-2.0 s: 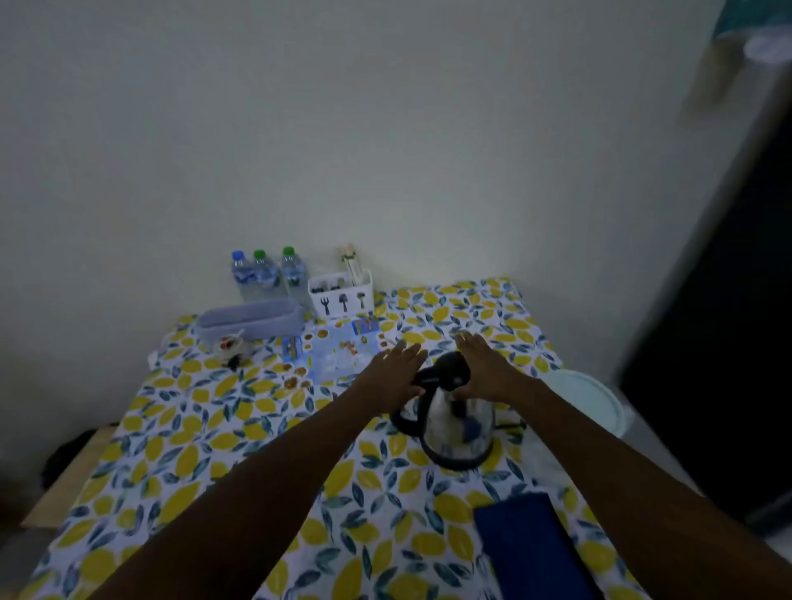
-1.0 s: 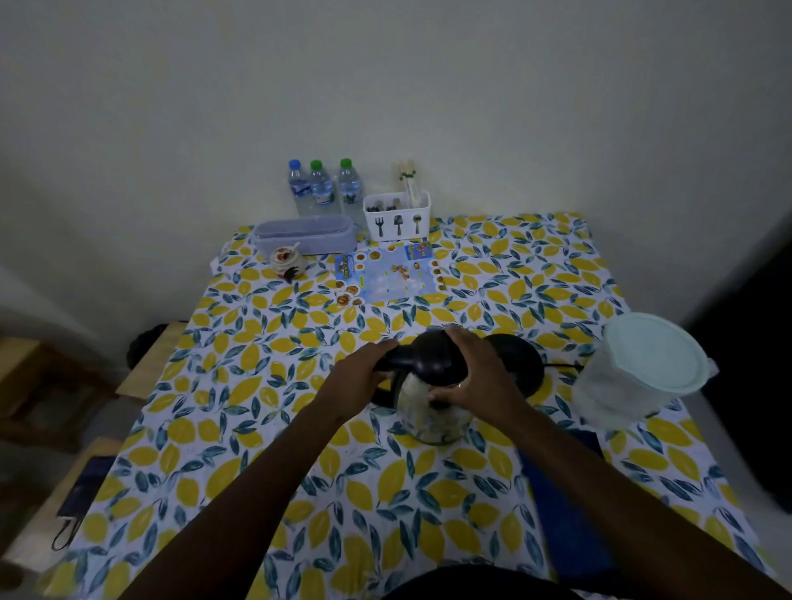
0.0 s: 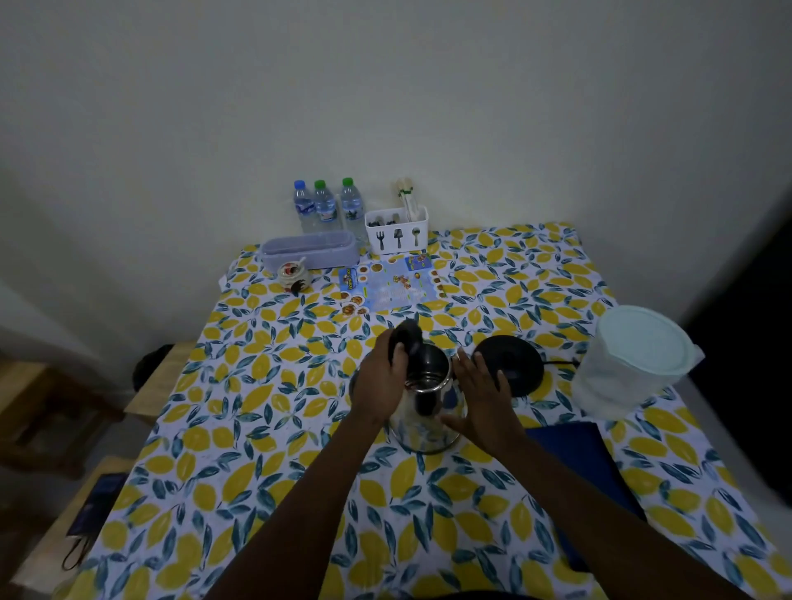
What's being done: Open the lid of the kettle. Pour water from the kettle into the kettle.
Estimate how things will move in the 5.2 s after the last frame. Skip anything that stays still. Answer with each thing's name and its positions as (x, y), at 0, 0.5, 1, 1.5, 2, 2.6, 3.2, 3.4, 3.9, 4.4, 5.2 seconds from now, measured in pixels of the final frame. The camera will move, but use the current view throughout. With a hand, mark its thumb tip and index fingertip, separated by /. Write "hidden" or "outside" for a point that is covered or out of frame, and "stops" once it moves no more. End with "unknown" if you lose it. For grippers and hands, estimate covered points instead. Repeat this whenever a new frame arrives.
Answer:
clear plastic pitcher with mint lid: (631, 361) (631, 361) (631, 361) (631, 361) (627, 355) (607, 361) (503, 338) (490, 333) (492, 330) (491, 326) (506, 341)
left hand: (402, 342)/(398, 330) (362, 358)/(331, 337) (502, 396)/(499, 360) (665, 384)/(651, 338) (657, 384)/(665, 331) (637, 391)/(646, 336) (540, 357)/(502, 299) (523, 358)/(469, 302) (514, 349)/(453, 306) (511, 345)/(448, 301) (532, 370)/(505, 302)
right hand: (436, 414)/(456, 358) (419, 429)/(433, 371) (537, 413)/(562, 368) (707, 361)/(715, 343) (684, 336)/(670, 343) (659, 338)/(670, 361) (522, 287)/(555, 307) (492, 285)/(531, 292) (473, 286)/(507, 293) (472, 282)/(507, 286) (528, 293)/(556, 312)

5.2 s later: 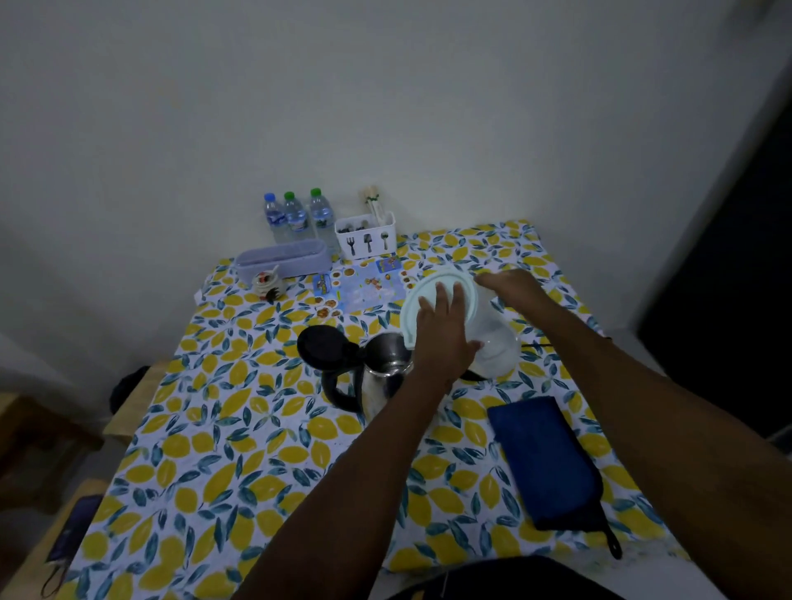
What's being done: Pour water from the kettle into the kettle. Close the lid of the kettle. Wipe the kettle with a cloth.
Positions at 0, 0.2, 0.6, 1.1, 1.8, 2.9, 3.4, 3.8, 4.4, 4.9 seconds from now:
steel electric kettle with black lid and handle: (382, 379) (382, 379) (382, 379) (382, 379) (382, 379) (395, 392) stops
clear plastic pitcher with mint lid: (462, 324) (496, 329) (569, 339) (578, 331) (585, 336) stops
dark blue cloth: (546, 464) (546, 464) (546, 464) (546, 464) (546, 464) (546, 464) (546, 464) (546, 464) (544, 450) (425, 346)
left hand: (483, 346)/(455, 286) (519, 353)/(507, 293) (591, 359)/(590, 311) (604, 361)/(603, 318) (507, 356)/(500, 323) (391, 365)/(395, 346) (396, 379)/(413, 355) (477, 429)/(481, 405) (497, 420)/(494, 404) (361, 366)/(357, 353)
right hand: (474, 277)/(498, 291) (526, 288)/(532, 304) (613, 313)/(623, 328) (624, 309)/(617, 325) (522, 360)/(540, 313) (403, 389)/(419, 345) (424, 399)/(442, 355) (502, 443)/(520, 407) (535, 447)/(529, 426) (421, 335)/(413, 312)

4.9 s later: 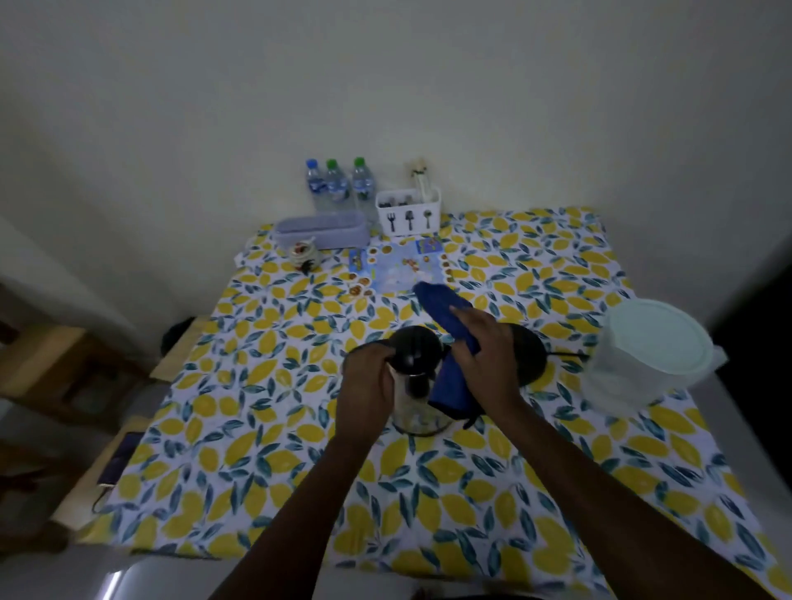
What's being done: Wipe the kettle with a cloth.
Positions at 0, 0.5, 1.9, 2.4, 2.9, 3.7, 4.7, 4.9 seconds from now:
steel electric kettle with black lid and handle: (417, 384) (412, 390) (415, 368) (414, 367) (408, 364) stops
dark blue cloth: (455, 353) (400, 364) (418, 382) (419, 379) (420, 376) (416, 328) (438, 416) (455, 419)
left hand: (384, 364)/(382, 348) (362, 362)/(365, 350) (370, 363)/(378, 341) (363, 356)/(373, 352) (359, 362)/(376, 349) (367, 361)/(371, 338) stops
right hand: (454, 339)/(448, 312) (374, 327)/(394, 334) (452, 370)/(456, 373) unknown

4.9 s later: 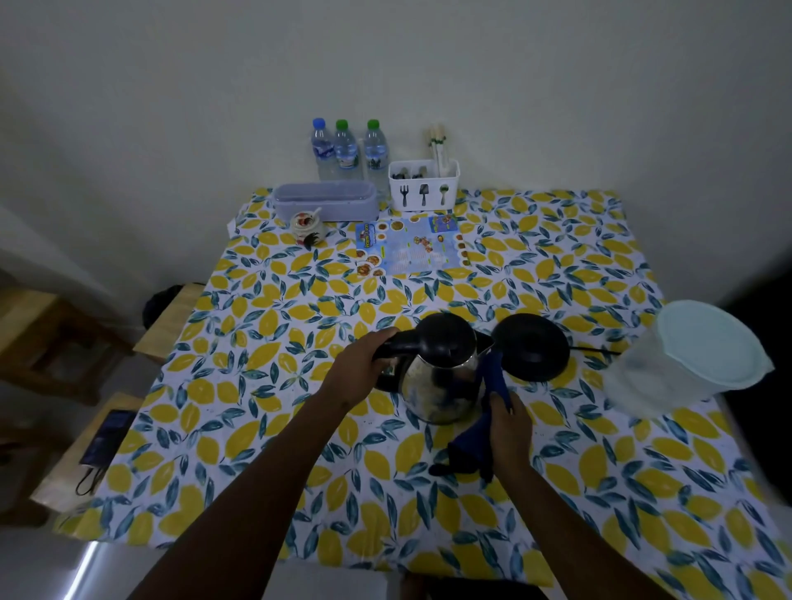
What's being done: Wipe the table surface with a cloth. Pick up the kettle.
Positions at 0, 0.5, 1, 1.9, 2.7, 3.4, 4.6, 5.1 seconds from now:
steel electric kettle with black lid and handle: (441, 369) (434, 348) (424, 329) stops
dark blue cloth: (483, 421) (502, 415) (455, 447) (442, 448) (490, 406) (467, 430) (588, 493) (604, 493)
left hand: (386, 355)/(391, 328) (387, 340)/(381, 312) (375, 444)/(366, 416) (364, 462)/(353, 423) (368, 466)/(355, 425) (368, 465)/(355, 424) (506, 499)/(499, 450) (485, 465)/(478, 424)
right hand: (495, 394)/(493, 394) (477, 408)/(492, 387) (418, 453)/(428, 420) (427, 451)/(424, 416) (469, 406)/(470, 380) (445, 430)/(442, 403) (551, 486)/(566, 452) (530, 454)/(538, 423)

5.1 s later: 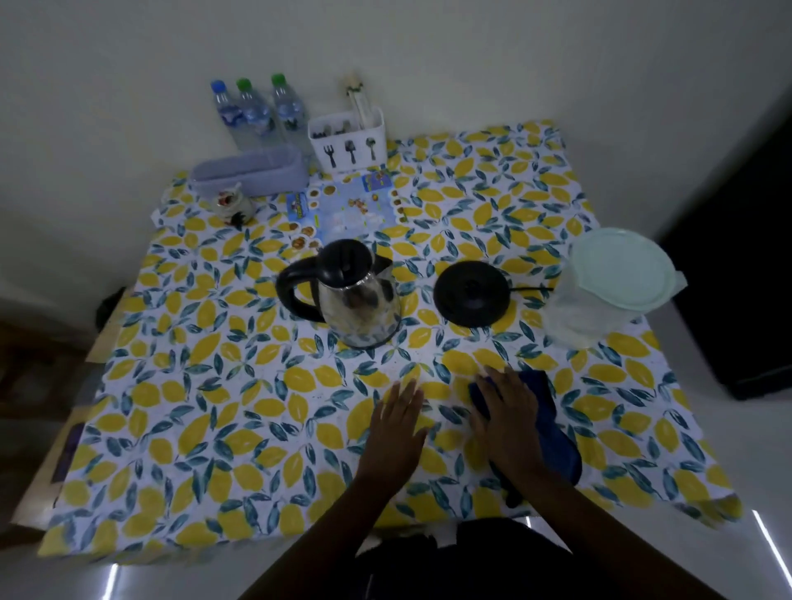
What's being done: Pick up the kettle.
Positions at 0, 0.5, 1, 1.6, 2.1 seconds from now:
steel electric kettle with black lid and handle: (354, 294) (354, 294) (352, 309) (472, 268) (475, 271)
dark blue cloth: (536, 428) (525, 412) stops
left hand: (425, 421)/(416, 383) (300, 299)/(289, 263) (309, 296)/(310, 275) (436, 246)/(438, 230) (445, 246)/(438, 215)
right hand: (468, 404)/(475, 373) (333, 308)/(346, 248) (343, 309)/(349, 254) (473, 260)/(484, 205) (469, 253)/(487, 204)

